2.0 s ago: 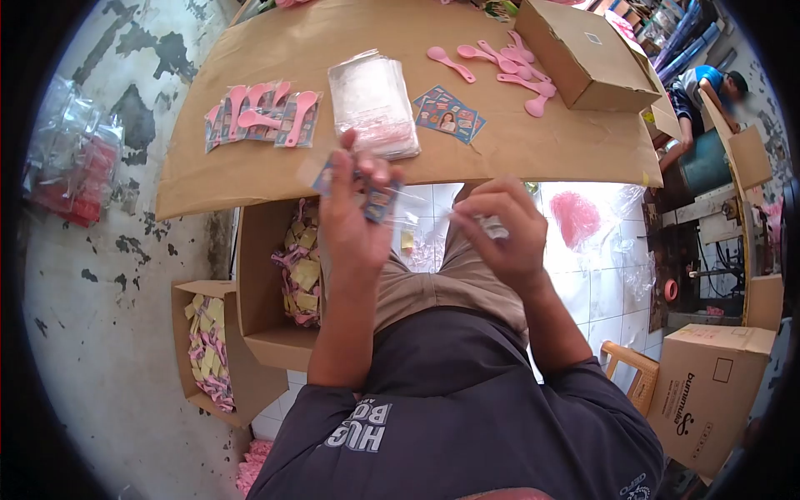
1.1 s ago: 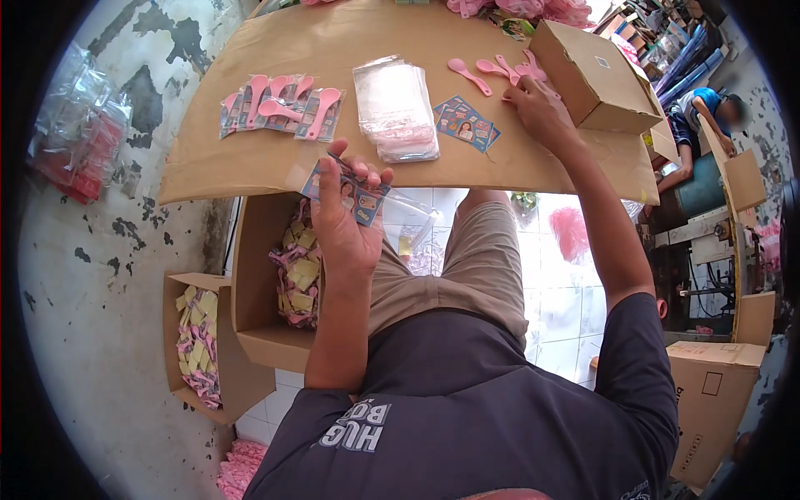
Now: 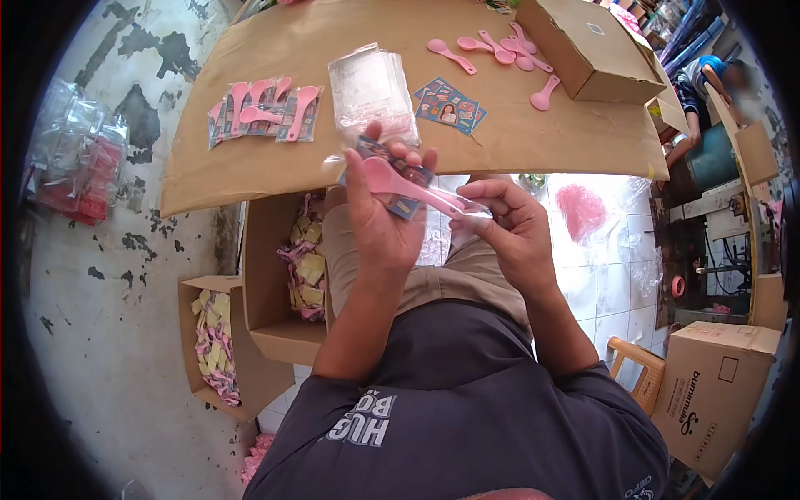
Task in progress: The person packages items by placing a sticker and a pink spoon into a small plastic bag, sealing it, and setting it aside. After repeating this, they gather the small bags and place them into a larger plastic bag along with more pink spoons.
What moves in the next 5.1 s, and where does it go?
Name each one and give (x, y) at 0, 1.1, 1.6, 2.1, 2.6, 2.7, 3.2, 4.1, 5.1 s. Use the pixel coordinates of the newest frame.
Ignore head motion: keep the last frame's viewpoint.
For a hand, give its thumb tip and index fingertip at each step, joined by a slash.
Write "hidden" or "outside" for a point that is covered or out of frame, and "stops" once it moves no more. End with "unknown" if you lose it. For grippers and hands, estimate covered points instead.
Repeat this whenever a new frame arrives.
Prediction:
pink plastic spoon: (410, 187) (425, 196) (448, 169) (453, 187) (458, 205) (468, 203) (433, 175) (431, 191) (423, 168)
blue picture sticker: (388, 179) (432, 205) (444, 207) (444, 224) (451, 223) (456, 219) (430, 207) (437, 223) (430, 186)
small clear plastic bag: (400, 185) (442, 212) (445, 193) (448, 211) (455, 211) (461, 208) (432, 195) (437, 222) (430, 183)
left hand: (340, 152)/(376, 123) (402, 154)/(445, 144) (446, 183)/(446, 149) (450, 208)/(443, 145) (456, 219)/(454, 150) (457, 219)/(458, 156) (428, 182)/(435, 161) (404, 200)/(411, 194) (409, 200)/(412, 167)
right hand: (467, 209)/(463, 189) (455, 209)/(443, 181) (472, 186)/(484, 150) (465, 161)/(466, 141) (481, 155)/(481, 142) (495, 144)/(499, 134) (538, 166)/(534, 163) (470, 186)/(458, 186) (449, 204)/(465, 163)

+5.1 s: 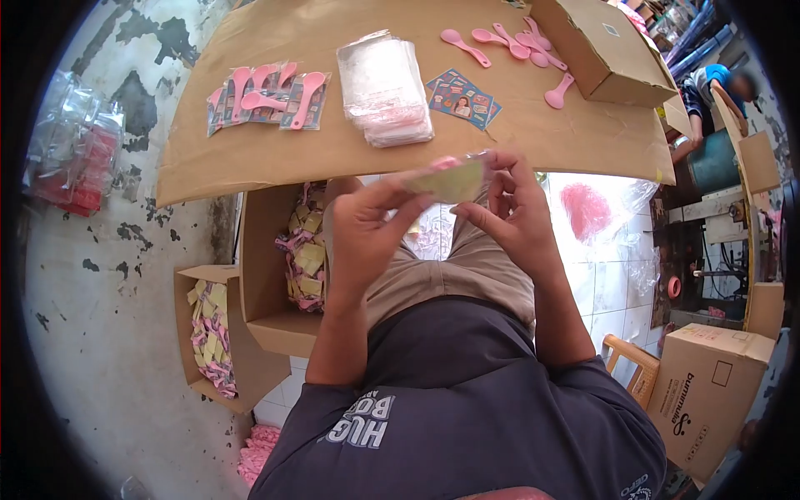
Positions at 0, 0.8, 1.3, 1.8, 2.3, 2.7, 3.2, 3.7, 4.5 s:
pink plastic spoon: (442, 164) (322, 77) (322, 83) (321, 88) stops
blue picture sticker: (448, 182) hidden hidden hidden hidden hidden hidden hidden (312, 102)
blue picture sticker: (462, 101) (462, 101) (473, 96) (481, 98) (493, 86) (498, 81) (383, 86) (435, 115) (451, 176)
small clear plastic bag: (448, 180) (319, 82) hidden hidden hidden hidden hidden hidden (312, 99)
small clear plastic bag: hidden (378, 78) (373, 73) (344, 60) (336, 68) (343, 79) (328, 86) (310, 112) (415, 148)
left hand: (426, 196)/(430, 162) (353, 74)/(336, 82) (366, 73)/(338, 83) (338, 70)/(332, 76) (318, 67)/(318, 74) (340, 71)/(339, 78) (335, 85)/(331, 89) (310, 111)/(310, 94) (425, 142)/(435, 121)
right hand: (465, 202)/(483, 160) (481, 103)/(503, 92) (478, 99)/(499, 94) (497, 85)/(500, 87) (511, 75)/(512, 78) (513, 79)/(514, 81) (410, 68)/(414, 77) (458, 119)/(456, 109) (469, 176)/(462, 174)

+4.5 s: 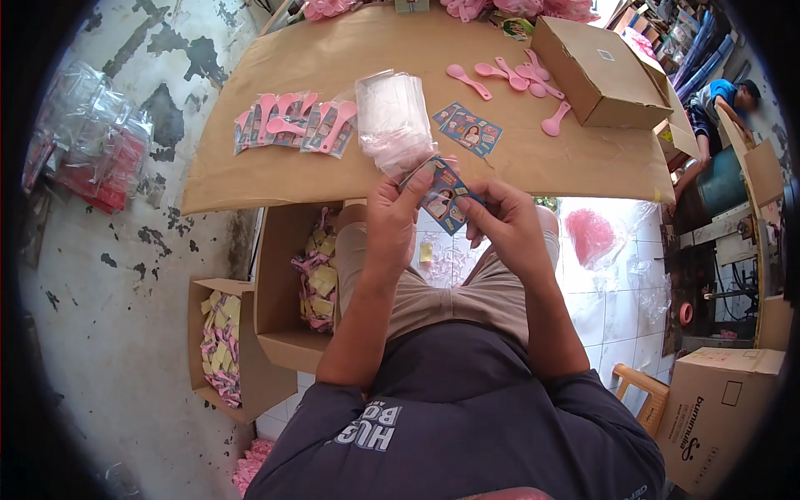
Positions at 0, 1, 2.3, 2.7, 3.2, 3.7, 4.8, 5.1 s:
pink plastic spoon: (555, 120) (555, 120) (555, 120) (555, 120) (543, 121) (534, 133) (415, 194) (409, 194)
blue picture sticker: (442, 195) (437, 180) (400, 193) (328, 197) (323, 190) (319, 189) (416, 199) (412, 200)
small clear plastic bag: (416, 172) (423, 168) (407, 198) (342, 202) (338, 191) (333, 191) (423, 205) (420, 207)
left hand: (423, 167)/(433, 149) (437, 177)/(457, 161) (414, 174)/(419, 143) (307, 171)/(322, 154) (296, 175)/(315, 151) (291, 176)/(309, 147) (403, 173)/(433, 158) (399, 166)/(433, 156)
right hand: (462, 197)/(458, 196) (461, 195)/(458, 195) (440, 208)/(457, 195) (555, 141)/(547, 127) (565, 129)/(562, 124) (549, 160)/(546, 146) (455, 232)/(475, 199) (501, 223)/(498, 204)

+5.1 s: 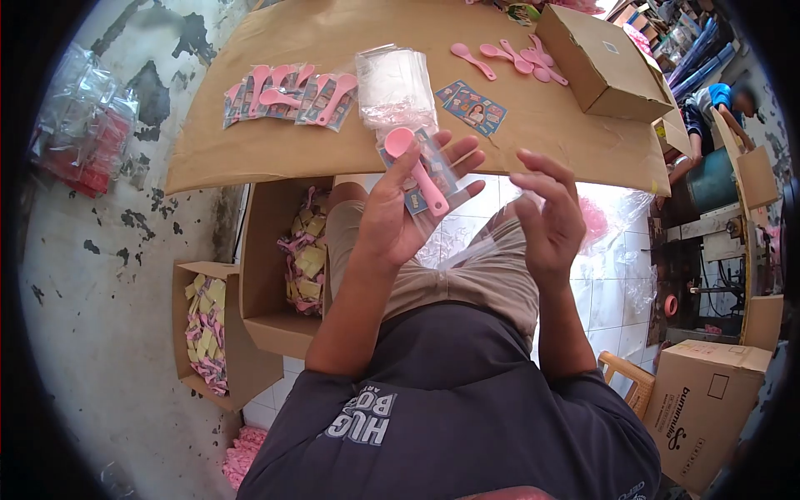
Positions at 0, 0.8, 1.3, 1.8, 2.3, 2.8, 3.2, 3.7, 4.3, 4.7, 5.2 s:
pink plastic spoon: (416, 169) (474, 181) (483, 203) (491, 223) (461, 202) (465, 198) (466, 199) (458, 194) (305, 91) (304, 78) (304, 78)
blue picture sticker: (421, 174) (470, 218) (472, 240) (473, 253) (457, 236) (463, 231) (467, 236) (458, 227) (302, 97) (305, 82) (305, 82)
small clear plastic bag: (428, 182) (472, 201) (475, 223) (478, 236) (458, 224) (464, 222) (467, 233) (458, 222) (307, 90) (305, 79) (305, 79)
small clear plastic bag: hidden hidden hidden hidden hidden hidden hidden hidden hidden (385, 81) (349, 63)
left hand: (409, 138)/(444, 131) (469, 189)/(474, 161) (477, 207)/(470, 152) (486, 226)/(485, 171) (454, 203)/(463, 184) (444, 198)/(452, 178) (440, 202)/(447, 196) (451, 211)/(445, 180) (310, 96)/(317, 74) (319, 82)/(318, 94) (351, 72)/(342, 82)
right hand: (517, 201)/(515, 182) (481, 203)/(495, 164) (496, 168)/(497, 147) (523, 165)/(527, 156) (555, 183)/(541, 180) (493, 198)/(487, 187) (500, 199)/(489, 199) (474, 200)/(484, 172) (493, 189)/(495, 188) (516, 152)/(523, 152) (485, 106)/(503, 97)

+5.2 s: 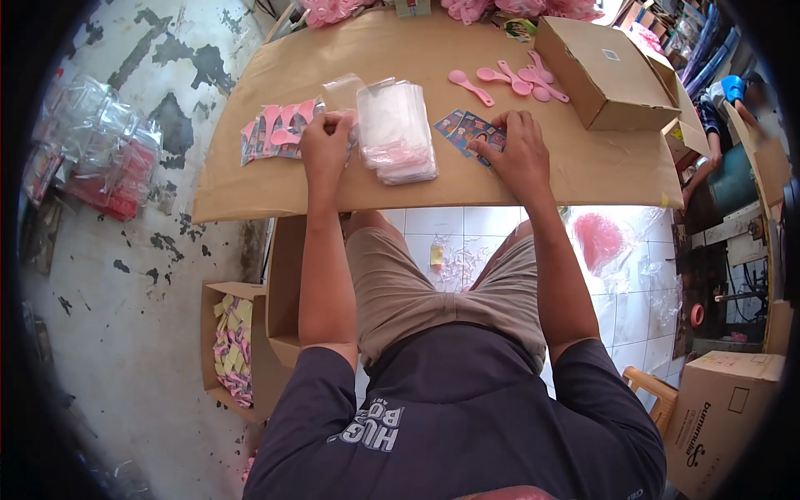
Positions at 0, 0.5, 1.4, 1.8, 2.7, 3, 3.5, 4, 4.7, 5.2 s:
blue picture sticker: (478, 137) (502, 122) (467, 174) (461, 188) (437, 191) (434, 202) (420, 201) (368, 191) (351, 192) (338, 196)
small clear plastic bag: (346, 104) (342, 114) (408, 149) (420, 171) (421, 180) (424, 194) (425, 207) (371, 195) (351, 195) (344, 200)
left hand: (350, 112)/(343, 121) (336, 111)/(331, 106) (408, 141)/(410, 124) (414, 160)/(420, 144) (439, 192)/(445, 174) (423, 185)/(412, 144) (421, 185)/(416, 137) (366, 174)/(375, 145) (336, 178)/(350, 148) (311, 179)/(329, 155)
right hand: (480, 136)/(498, 124) (510, 113)/(513, 124) (483, 174)/(479, 174) (471, 191)/(471, 191) (456, 198)/(456, 196) (453, 210)/(450, 206) (434, 207)/(448, 204) (436, 238)/(447, 212) (419, 230)/(424, 222) (472, 102)/(480, 93)

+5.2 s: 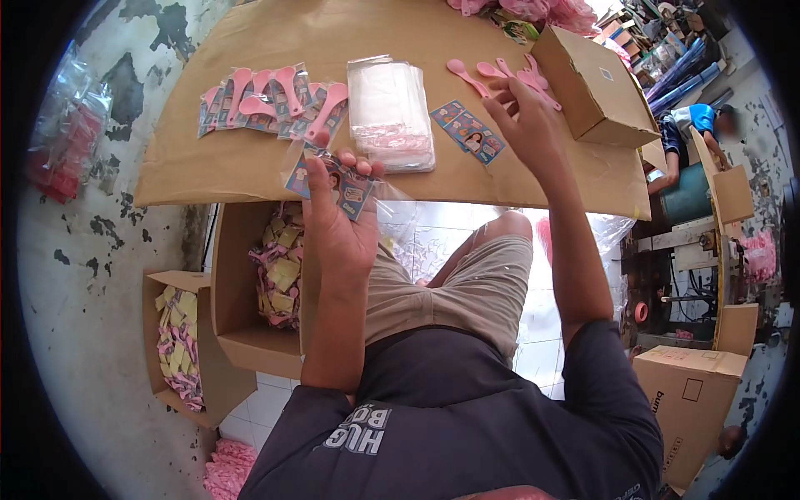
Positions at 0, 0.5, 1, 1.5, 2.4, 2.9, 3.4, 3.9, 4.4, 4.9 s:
pink plastic spoon: (469, 77) (471, 91) (416, 216) (413, 185) (468, 193) (471, 223) (470, 239) (471, 232) (487, 239) (444, 214)
blue picture sticker: (330, 182) (288, 188) (373, 175) (419, 198) (458, 232) (461, 253) (445, 260) (453, 255) (473, 260) (442, 245)
small clear plastic bag: (345, 189) (304, 189) (382, 179) (430, 209) (463, 218) (467, 239) (452, 246) (466, 238) (480, 246) (446, 235)
left hand: (304, 159)/(323, 131) (258, 178)/(274, 143) (347, 158)/(368, 126) (408, 171)/(430, 149) (440, 203)/(453, 173) (471, 230)/(469, 174) (458, 243)/(458, 185) (462, 244)/(465, 195) (484, 244)/(488, 188) (447, 221)/(455, 203)
right hand: (486, 98)/(493, 89) (488, 120)/(485, 114) (460, 241)/(451, 225) (459, 230)/(482, 193) (471, 226)/(486, 173) (494, 197)/(502, 174) (486, 192)/(490, 180) (549, 185)/(553, 173) (515, 199)/(521, 186) (608, 199)/(611, 199)

